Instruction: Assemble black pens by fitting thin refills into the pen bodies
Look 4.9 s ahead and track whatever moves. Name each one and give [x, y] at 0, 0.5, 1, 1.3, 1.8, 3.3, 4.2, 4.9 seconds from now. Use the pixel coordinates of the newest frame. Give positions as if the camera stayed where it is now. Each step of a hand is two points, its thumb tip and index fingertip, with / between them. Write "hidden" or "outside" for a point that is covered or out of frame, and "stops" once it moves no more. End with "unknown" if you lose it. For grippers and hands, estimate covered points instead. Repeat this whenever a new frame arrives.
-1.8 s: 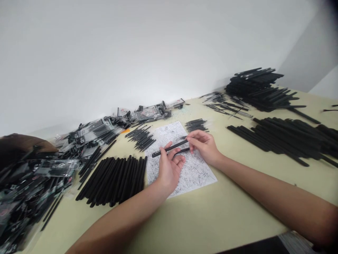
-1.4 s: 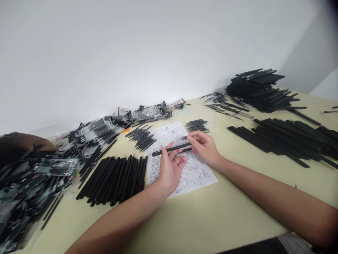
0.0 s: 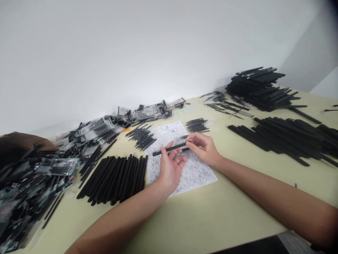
black pen front section with cap: [161, 152] [161, 152] [161, 152] [160, 151] [161, 156] [170, 155] [176, 138] [178, 152]
black pen rear barrel: [180, 145] [182, 145] [181, 145] [180, 147] [178, 147] hidden [196, 136] [195, 146]
left hand: [162, 146]/[172, 142] [162, 146]/[172, 142] [161, 147]/[172, 141] [161, 146]/[172, 142] [186, 152]/[181, 143] [198, 168]/[199, 163] [190, 154]/[191, 153] [181, 145]/[190, 158]
right hand: [186, 143]/[187, 143] [185, 146]/[185, 143] [185, 148]/[184, 144] [184, 147]/[187, 149] [185, 144]/[184, 144] [153, 148]/[153, 144] [194, 134]/[197, 138] [199, 135]/[208, 150]

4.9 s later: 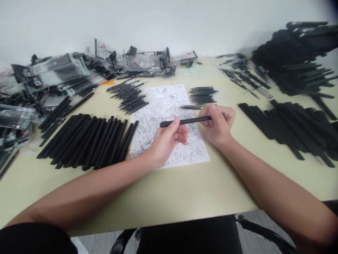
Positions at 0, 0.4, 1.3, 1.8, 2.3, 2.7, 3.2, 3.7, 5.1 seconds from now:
black pen front section with cap: [173, 123] [175, 123] [171, 129] [173, 127] [172, 124] [176, 120] [176, 120] [175, 118] [165, 117]
black pen rear barrel: [198, 119] [209, 124] [208, 133] [208, 130] [205, 122] [209, 119] [209, 118] [207, 117] [195, 118]
left hand: [179, 115]/[187, 133] [184, 121]/[188, 131] [183, 124]/[181, 146] [185, 131]/[185, 127] [182, 118]/[184, 128] [186, 126]/[182, 123] [182, 119]/[178, 127] [180, 122]/[175, 129] [170, 111]/[173, 128]
right hand: [211, 105]/[211, 127] [210, 115]/[212, 135] [205, 127]/[214, 141] [207, 122]/[213, 140] [202, 113]/[212, 131] [207, 109]/[215, 129] [208, 107]/[215, 127] [206, 106]/[209, 128] [197, 110]/[203, 129]

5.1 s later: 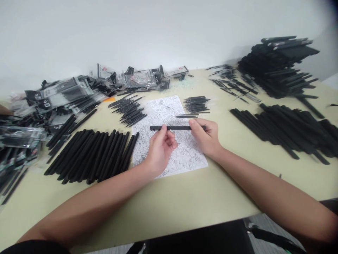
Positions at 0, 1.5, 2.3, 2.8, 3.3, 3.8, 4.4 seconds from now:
black pen rear barrel: [190, 128] [183, 119] [183, 119] [186, 116] [204, 104] [180, 124] [179, 126]
left hand: [166, 122]/[171, 138] [157, 121]/[166, 136] [158, 121]/[166, 135] [155, 120]/[165, 136] [156, 120]/[165, 136] [155, 121]/[166, 137] [161, 123]/[169, 136]
right hand: [190, 120]/[199, 136] [193, 120]/[191, 113] [193, 115]/[199, 113] [196, 112]/[200, 112] [218, 98]/[216, 102] [187, 119]/[188, 120] [183, 123]/[179, 120]

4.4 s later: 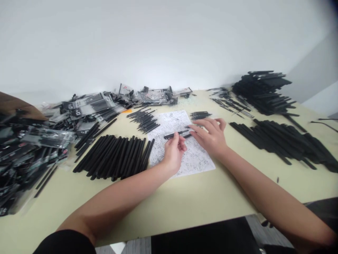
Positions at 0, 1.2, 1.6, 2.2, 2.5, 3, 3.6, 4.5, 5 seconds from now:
thin pen refill: hidden hidden hidden hidden hidden hidden [190, 127] [187, 130] [181, 130]
left hand: [177, 129]/[182, 140] [177, 133]/[185, 145] [178, 130]/[182, 142] [178, 129]/[182, 140] [177, 128]/[181, 141] [177, 128]/[181, 140] [176, 128]/[180, 141] [184, 130]/[185, 141] [179, 129]/[183, 140]
right hand: [193, 131]/[190, 128] [176, 120]/[173, 120] [212, 124]/[210, 125] [211, 125]/[208, 128] [212, 127]/[210, 128] [211, 124]/[208, 125] [207, 125]/[203, 125] [204, 128]/[198, 128] [197, 132]/[195, 123]

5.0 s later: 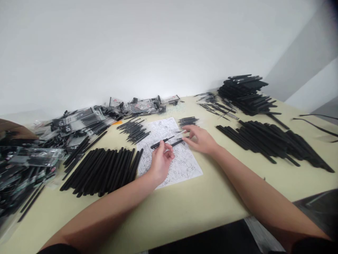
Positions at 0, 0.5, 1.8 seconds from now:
black pen rear barrel: [177, 143] [177, 142] [192, 131]
right hand: [183, 139]/[181, 131] [182, 142]/[179, 141] [191, 131]/[194, 130]

